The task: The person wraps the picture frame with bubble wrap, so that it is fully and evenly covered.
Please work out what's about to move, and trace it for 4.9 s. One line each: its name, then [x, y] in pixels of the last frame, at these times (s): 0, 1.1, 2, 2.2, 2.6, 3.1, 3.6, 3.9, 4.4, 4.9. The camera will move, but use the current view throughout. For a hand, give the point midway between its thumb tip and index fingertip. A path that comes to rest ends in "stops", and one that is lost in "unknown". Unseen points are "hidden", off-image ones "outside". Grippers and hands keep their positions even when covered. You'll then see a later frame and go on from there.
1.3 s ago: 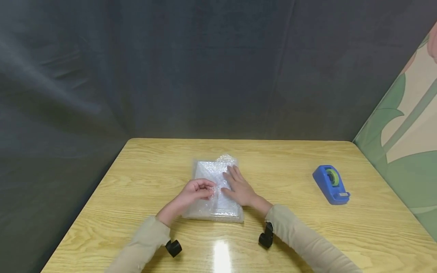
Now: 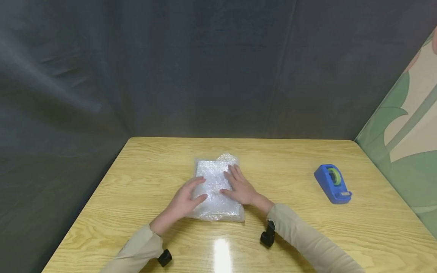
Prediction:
left hand: [211, 188] [212, 189] [220, 184] unknown
right hand: [228, 180] [226, 183] [228, 181] [228, 180] [233, 177] [301, 171] [345, 187] [349, 194] stops

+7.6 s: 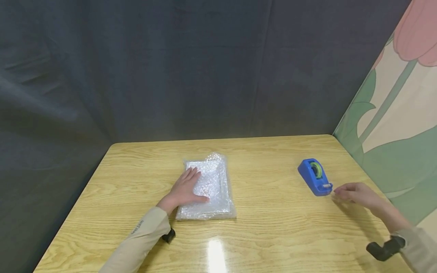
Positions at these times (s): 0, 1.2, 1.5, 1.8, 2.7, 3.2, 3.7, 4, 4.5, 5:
piece of clear tape: [332, 191] [328, 188] [328, 189] [327, 189] [329, 189] [300, 179] [243, 169] [220, 169] [205, 177] [205, 176]
right hand: [341, 195] [333, 192] [333, 192] [334, 191] [334, 191] [306, 180] [249, 169] [227, 169] [211, 176] [211, 176]

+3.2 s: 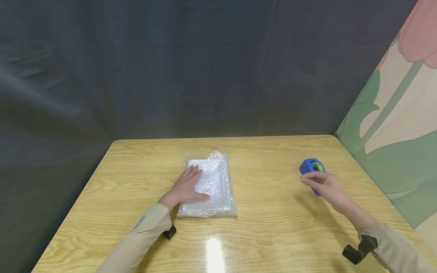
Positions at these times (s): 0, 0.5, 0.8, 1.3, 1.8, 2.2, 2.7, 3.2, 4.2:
piece of clear tape: [301, 178] [244, 168] [221, 167] [206, 175] [207, 174] [207, 178] [207, 178] hidden hidden
right hand: [307, 179] [250, 168] [228, 167] [212, 174] [212, 174] [213, 179] [213, 180] [213, 176] unknown

